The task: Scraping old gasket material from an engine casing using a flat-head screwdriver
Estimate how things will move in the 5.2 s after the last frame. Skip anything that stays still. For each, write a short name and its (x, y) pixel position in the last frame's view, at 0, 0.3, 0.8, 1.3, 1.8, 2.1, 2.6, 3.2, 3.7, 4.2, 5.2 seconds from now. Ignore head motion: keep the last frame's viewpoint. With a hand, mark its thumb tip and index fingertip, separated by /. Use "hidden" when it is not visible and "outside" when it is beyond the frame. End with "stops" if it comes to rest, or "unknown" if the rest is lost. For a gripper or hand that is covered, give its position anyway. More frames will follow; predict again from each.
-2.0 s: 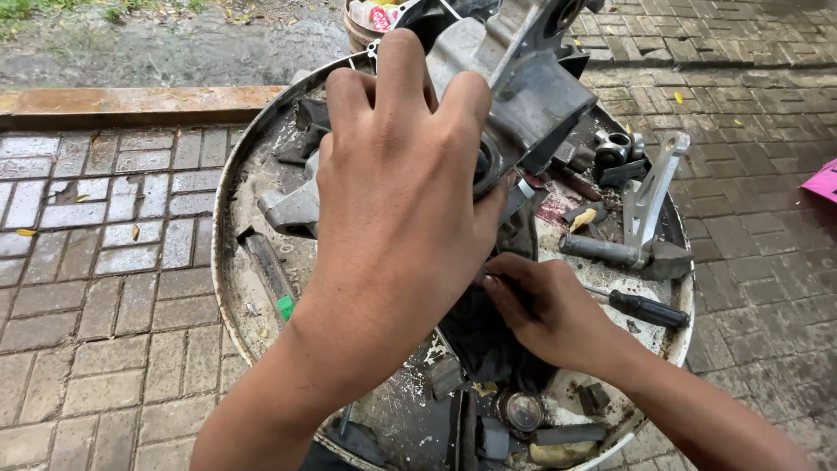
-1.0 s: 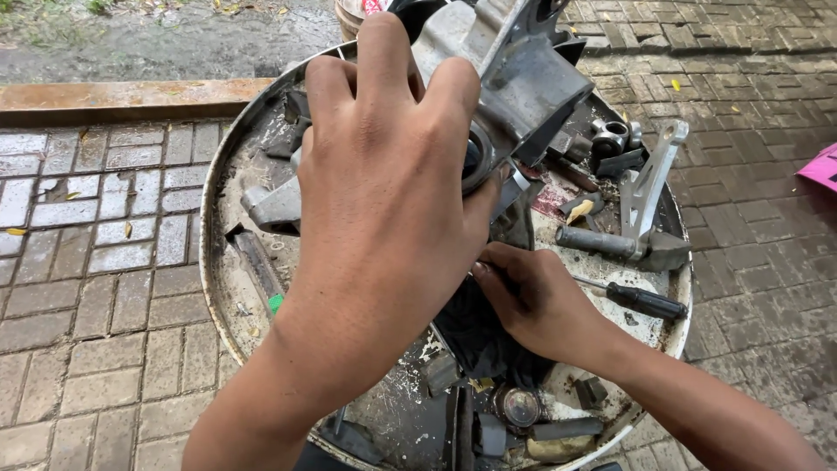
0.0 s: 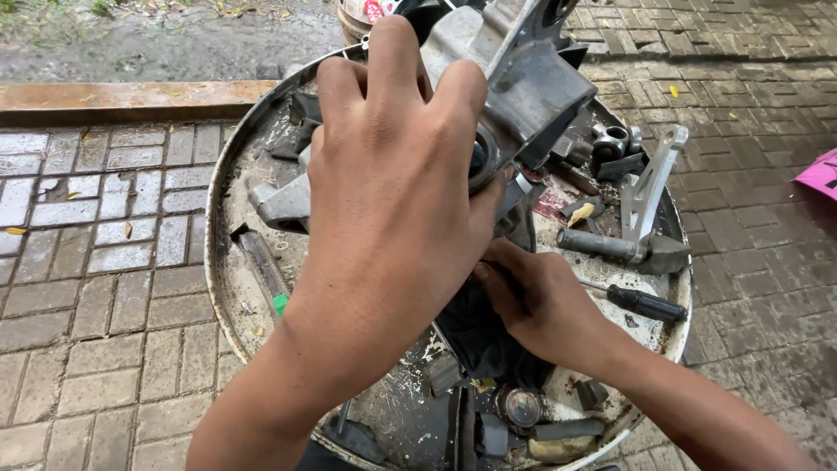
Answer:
grey metal engine casing: (502, 114) (500, 116) (500, 124) (498, 122) (497, 122) (496, 122) (496, 118) (497, 117) (501, 113) (485, 115) (457, 106)
thin flat metal blade: hidden hidden hidden hidden hidden hidden hidden hidden (472, 254) (474, 247) (519, 152)
left hand: (485, 176)/(446, 124) (491, 180)/(447, 125) (486, 175)/(444, 128) (488, 181)/(439, 128) (484, 178)/(438, 128) (481, 177)/(437, 122) (482, 178)/(439, 124) (488, 180)/(440, 122) (491, 179)/(447, 120) (489, 165)/(432, 134) (454, 137)/(423, 67)
right hand: (480, 274)/(467, 271) (478, 265)/(466, 265) (470, 258)/(452, 244) (459, 270)/(440, 263) (464, 261)/(455, 253) (461, 262)/(464, 260) (463, 259)/(460, 256) (465, 260)/(451, 247) (471, 264)/(477, 274) (489, 267)/(477, 264) (493, 179)/(500, 175)

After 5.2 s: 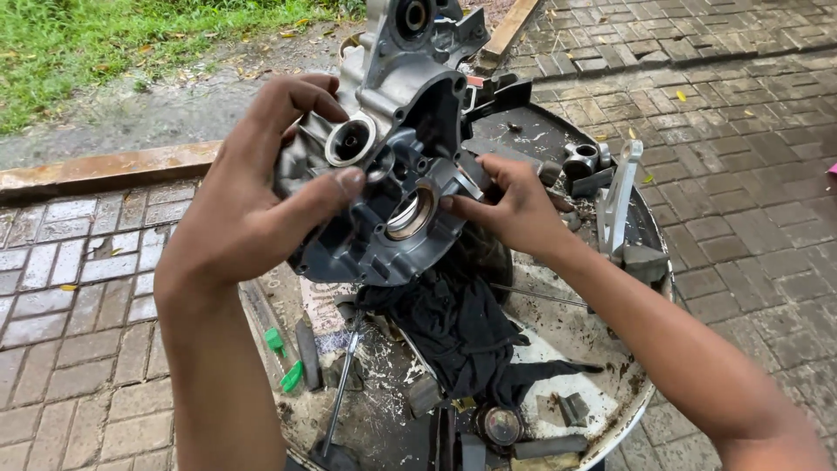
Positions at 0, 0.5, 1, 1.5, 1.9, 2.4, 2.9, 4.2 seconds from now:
grey metal engine casing: (390, 150) (393, 167) (395, 160) (408, 163) (413, 164) (419, 163) (410, 159) (440, 160)
black-handled screwdriver: (562, 301) (562, 301) (562, 301) (562, 301) (562, 301) (562, 301) (562, 301) (588, 291)
thin flat metal blade: (468, 181) hidden hidden hidden hidden hidden (467, 175) (493, 245)
left hand: (354, 183)/(337, 128) (310, 166)/(360, 116) (351, 226)/(384, 125) (297, 218)/(417, 167) (364, 269)/(394, 226) (396, 259)/(391, 231) (414, 261)/(398, 134) (468, 323)/(441, 146)
right hand: (445, 206)/(456, 201) (452, 200)/(457, 212) (451, 190)/(457, 204) (456, 190)/(469, 203) (458, 189)/(469, 201) (463, 189)/(473, 196) (474, 188)/(489, 217) (596, 308)/(584, 285)

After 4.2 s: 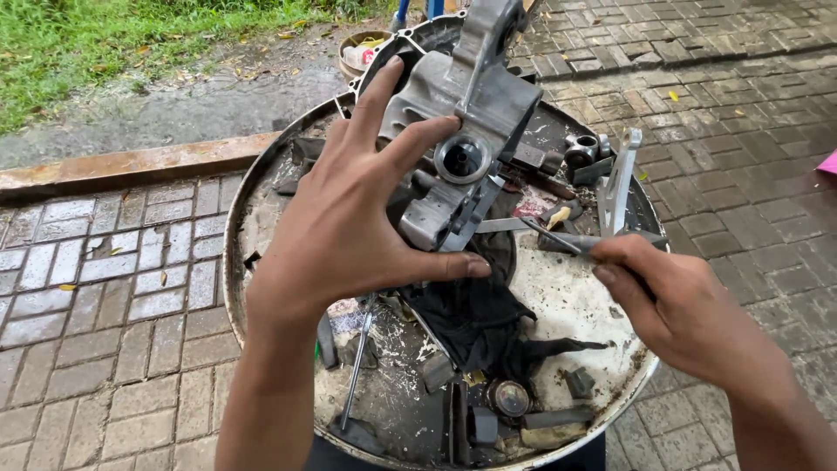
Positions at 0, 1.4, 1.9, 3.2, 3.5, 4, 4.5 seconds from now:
grey metal engine casing: (460, 133) (457, 104) (456, 107) (459, 118) (456, 119) (442, 120) (449, 118)
black-handled screwdriver: (595, 260) (691, 235) (584, 250) (663, 253) (638, 163) (548, 252) (584, 231)
left hand: (487, 286)/(460, 121) (438, 83)/(444, 66) (433, 116)/(439, 82) (438, 122)/(434, 85) (431, 125)/(434, 82) (413, 119)/(417, 79) (426, 125)/(428, 79)
right hand: (602, 280)/(590, 260) (627, 280)/(631, 250) (550, 306)/(532, 273) (654, 301)/(613, 271) (652, 202)/(614, 205) (556, 310)/(547, 323) (612, 274)/(590, 261)

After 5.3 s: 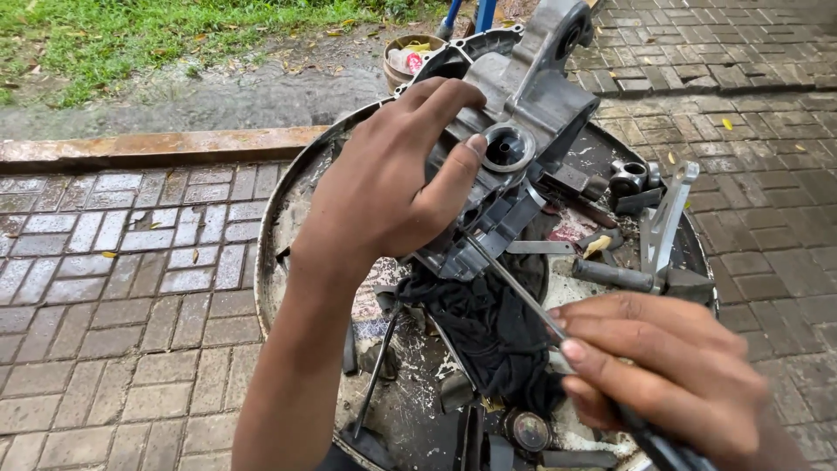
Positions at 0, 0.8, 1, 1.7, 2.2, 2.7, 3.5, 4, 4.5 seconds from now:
grey metal engine casing: (505, 141) (504, 142) (502, 138) (506, 143) (505, 146) (502, 149) (490, 144) (482, 143) (500, 161)
black-handled screwdriver: (602, 386) (548, 358) (540, 355) (560, 363) (620, 358) (656, 324) (562, 370) (631, 339) (669, 382)
left hand: (481, 144)/(482, 96) (485, 153)/(485, 102) (480, 148)/(479, 99) (489, 155)/(486, 105) (491, 159)/(494, 100) (484, 160)/(485, 103) (465, 147)/(472, 102) (456, 143)/(464, 103) (473, 152)/(482, 103)
right hand: (558, 381)/(564, 351) (549, 413)/(537, 370) (532, 407)/(531, 367) (559, 390)/(538, 366) (598, 357)/(578, 341) (643, 323)/(619, 317) (530, 380)/(520, 373) (577, 347)/(602, 360) (592, 386)/(617, 394)

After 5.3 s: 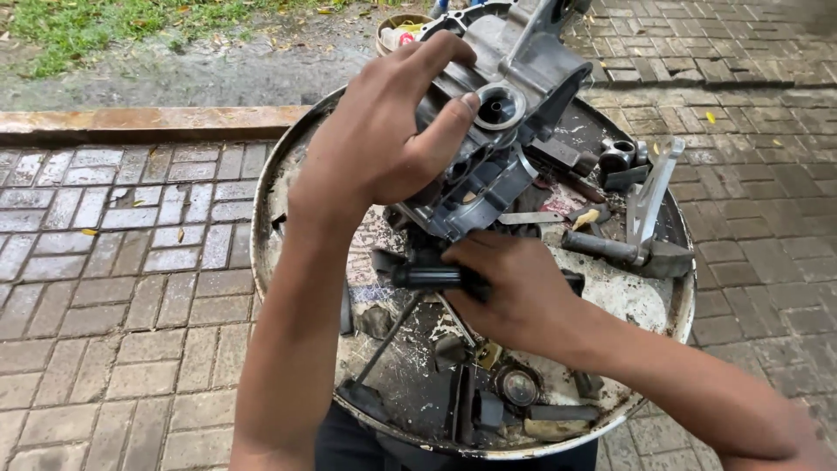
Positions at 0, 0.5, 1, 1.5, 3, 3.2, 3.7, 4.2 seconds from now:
grey metal engine casing: (494, 107) (503, 103) (516, 89) (508, 88) (522, 102) (518, 94) (512, 83) (510, 80)
black-handled screwdriver: (451, 277) (542, 218) (525, 200) (536, 144) (698, 264) (685, 273) (626, 268) (671, 240)
black rag: (487, 268) (514, 288) (515, 277) (508, 270) (509, 283) (507, 276) (502, 265) (504, 262)
long steel rod: (388, 338) (418, 378) stops
left hand: (473, 105)/(474, 63) (477, 105)/(478, 60) (487, 75)/(475, 62) (484, 182)/(505, 59) (509, 94)/(514, 53) (504, 75)/(506, 43) (510, 29)/(507, 35) (520, 23)/(498, 28)
right hand: (450, 285)/(444, 275) (528, 236)/(536, 213) (479, 176)/(493, 170) (468, 159)/(519, 165) (790, 286)/(687, 258) (727, 306)/(652, 262) (598, 284)/(565, 268) (633, 213)/(657, 217)

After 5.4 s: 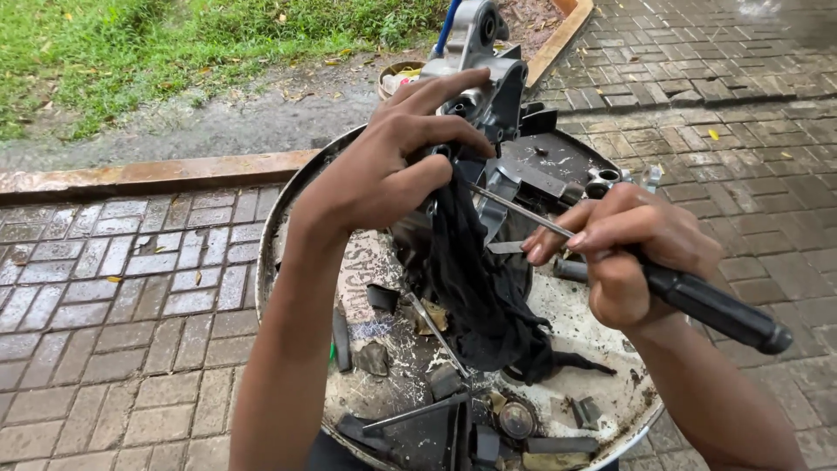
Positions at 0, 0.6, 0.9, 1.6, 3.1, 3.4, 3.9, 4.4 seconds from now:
black-handled screwdriver: (628, 264) (591, 263) (619, 247) (599, 270) (644, 260) (630, 248) (663, 273) (652, 234)
left hand: (439, 172)/(494, 162) (447, 167)/(485, 173) (437, 165)/(473, 167) (440, 168)/(476, 171) (461, 165)/(487, 170) (463, 165)/(493, 163) (469, 151)/(485, 155) (466, 147)/(486, 155)
right hand: (595, 238)/(578, 247) (554, 265)/(528, 246) (590, 229)/(568, 234) (568, 266)/(542, 254) (599, 220)/(571, 247) (576, 213)/(549, 242) (612, 296)/(665, 259) (609, 240)/(660, 234)

